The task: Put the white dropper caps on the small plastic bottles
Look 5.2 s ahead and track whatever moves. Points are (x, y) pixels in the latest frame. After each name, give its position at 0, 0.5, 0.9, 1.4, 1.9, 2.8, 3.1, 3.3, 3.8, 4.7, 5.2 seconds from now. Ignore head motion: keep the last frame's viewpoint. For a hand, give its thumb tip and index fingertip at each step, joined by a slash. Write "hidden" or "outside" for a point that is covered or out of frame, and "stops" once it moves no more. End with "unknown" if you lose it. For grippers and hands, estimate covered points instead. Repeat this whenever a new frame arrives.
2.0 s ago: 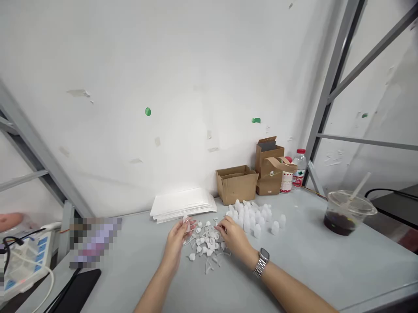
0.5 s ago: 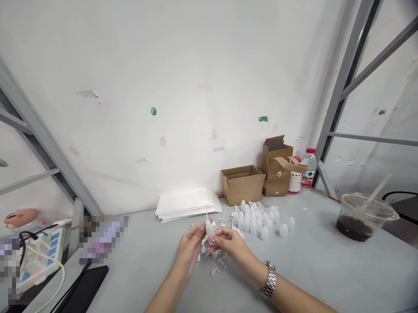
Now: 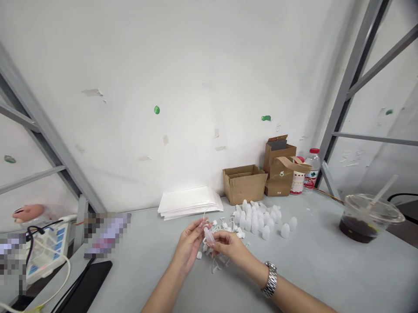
left hand: (204, 223)/(205, 219) (206, 225)/(208, 218) (207, 226)/(209, 219) (207, 229)/(212, 220) (207, 231)/(214, 224) (208, 228)/(217, 225) (209, 229)/(215, 222) (210, 230)/(215, 218) (210, 230)/(217, 223) (209, 230)/(217, 222) (210, 232)/(216, 226)
right hand: (208, 243)/(207, 243) (209, 240)/(214, 236) (211, 235)/(211, 241) (212, 238)/(214, 238) (212, 235)/(211, 239) (217, 236)/(213, 247) (211, 244)/(207, 247) (210, 240)/(211, 236) (216, 241)/(215, 240) (215, 240)/(214, 236) (214, 243)/(212, 237)

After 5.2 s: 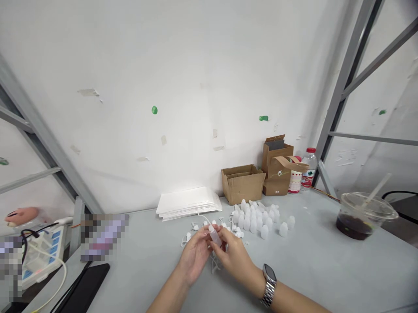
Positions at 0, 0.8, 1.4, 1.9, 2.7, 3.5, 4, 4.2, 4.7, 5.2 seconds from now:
small translucent plastic bottle: (215, 236) (213, 231) (210, 233) (211, 234) (210, 233) (210, 232) (211, 235) (210, 236) (211, 235) (222, 215)
thin white cap tether: (206, 219) (205, 219) (210, 217) (210, 217) (212, 218) (212, 217) (212, 218) (211, 218) (209, 219) (225, 205)
left hand: (208, 232)/(215, 226) (216, 235)/(218, 221) (207, 227)/(213, 220) (207, 230)/(215, 225) (204, 229)/(215, 223) (206, 233)/(214, 224) (208, 228)/(213, 221) (207, 226)/(213, 221) (208, 228)/(215, 222) (217, 253)/(215, 246)
right hand: (212, 243)/(211, 237) (215, 240)/(212, 236) (209, 238)/(208, 240) (211, 242)/(214, 243) (209, 242)/(216, 244) (208, 240)/(215, 243) (208, 241)/(216, 242) (209, 243)/(215, 244) (212, 240)/(208, 246) (223, 219)/(220, 222)

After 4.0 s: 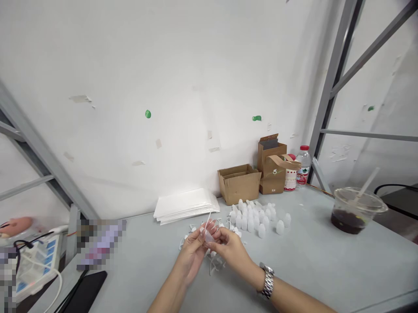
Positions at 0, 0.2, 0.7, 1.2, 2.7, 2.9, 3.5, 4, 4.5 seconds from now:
small translucent plastic bottle: (208, 237) (207, 237) (208, 237) (219, 216) (213, 225) (208, 232) stops
thin white cap tether: (208, 220) (208, 220) (205, 220) (221, 206) hidden (208, 218) (210, 226) hidden hidden
white dropper cap: hidden hidden hidden (209, 251) (196, 228) (193, 224) (202, 231) stops
left hand: (205, 230)/(210, 222) (204, 227)/(211, 222) (205, 230)/(212, 223) (215, 254)/(213, 248) (198, 228)/(198, 223) (195, 222)/(196, 219) (202, 227)/(205, 227) (205, 232)/(205, 226) (203, 229)/(205, 225)
right hand: (205, 243)/(213, 244) (206, 245)/(213, 246) (209, 242)/(206, 248) (220, 220)/(217, 223) (212, 232)/(210, 231) (208, 240)/(208, 239) (212, 241)/(212, 240) (210, 239)/(210, 236) (208, 240)/(208, 242)

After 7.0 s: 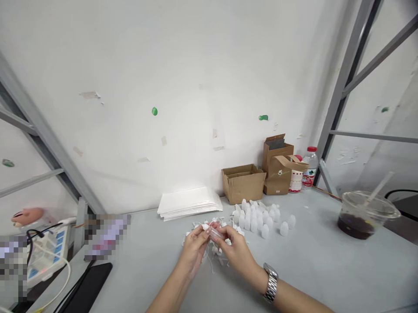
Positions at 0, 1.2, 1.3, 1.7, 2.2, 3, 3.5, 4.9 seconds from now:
thin white cap tether: hidden hidden (211, 216) (205, 217) (197, 218) (192, 220) (205, 226) (196, 221)
left hand: (211, 228)/(215, 223) (212, 229)/(214, 218) (212, 229)/(212, 215) (207, 228)/(209, 230) (194, 219)/(204, 222) (195, 218)/(203, 220) (207, 226)/(207, 228) (194, 220)/(196, 213)
right hand: (213, 236)/(216, 239) (216, 238)/(214, 237) (215, 234)/(214, 235) (217, 228)/(216, 238) (216, 230)/(215, 233) (213, 234)/(211, 241) (212, 238)/(209, 239) (214, 232)/(211, 251)

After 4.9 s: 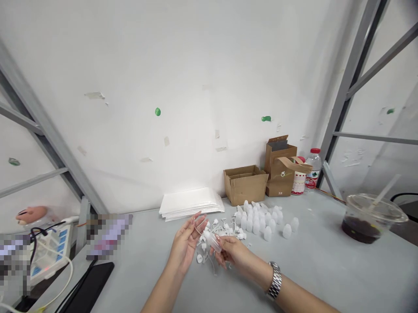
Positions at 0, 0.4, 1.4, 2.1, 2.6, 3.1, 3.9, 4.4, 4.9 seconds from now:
small translucent plastic bottle: (213, 241) (214, 241) (215, 241) (217, 239) (215, 231) (169, 224) (171, 224) stops
white dropper cap: (206, 233) (207, 233) (208, 234) (210, 236) (211, 228) (172, 219) (170, 220) stops
small translucent plastic bottle: hidden hidden hidden hidden (239, 218) (240, 218) (213, 272) (209, 265) (219, 234)
thin white cap tether: hidden hidden hidden hidden hidden hidden hidden (198, 230) (195, 221)
left hand: (196, 221)/(198, 214) (200, 222)/(205, 213) (203, 223)/(212, 223) (206, 226)/(217, 228) (213, 228)/(215, 223) (173, 221)/(173, 220) (185, 219)/(183, 211) (198, 235)/(201, 235) (197, 219)/(197, 217)
right hand: (217, 234)/(213, 252) (216, 234)/(213, 250) (214, 234)/(217, 249) (215, 235)/(224, 248) (218, 229)/(218, 243) (239, 212)/(240, 211) (210, 266)/(210, 264) (211, 273)/(205, 265) (216, 236)/(214, 234)

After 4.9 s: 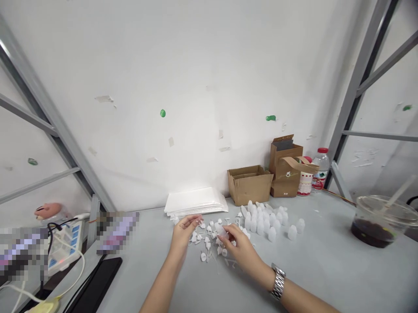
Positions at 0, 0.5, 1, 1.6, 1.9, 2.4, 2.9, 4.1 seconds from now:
thin white cap tether: (199, 220) (211, 225) (211, 225) (211, 225) (213, 226) (209, 228) (206, 221) (206, 220)
left hand: (201, 218)/(201, 216) (208, 223)/(208, 221) (206, 219)/(217, 221) (212, 225)/(216, 226) (212, 225)/(216, 223) (214, 227)/(215, 221) (213, 226)/(220, 229) (214, 225)/(220, 219)
right hand: (220, 235)/(218, 233) (218, 239)/(218, 241) (220, 232)/(218, 242) (216, 239)/(216, 244) (217, 239)/(222, 239) (217, 238)/(220, 240) stops

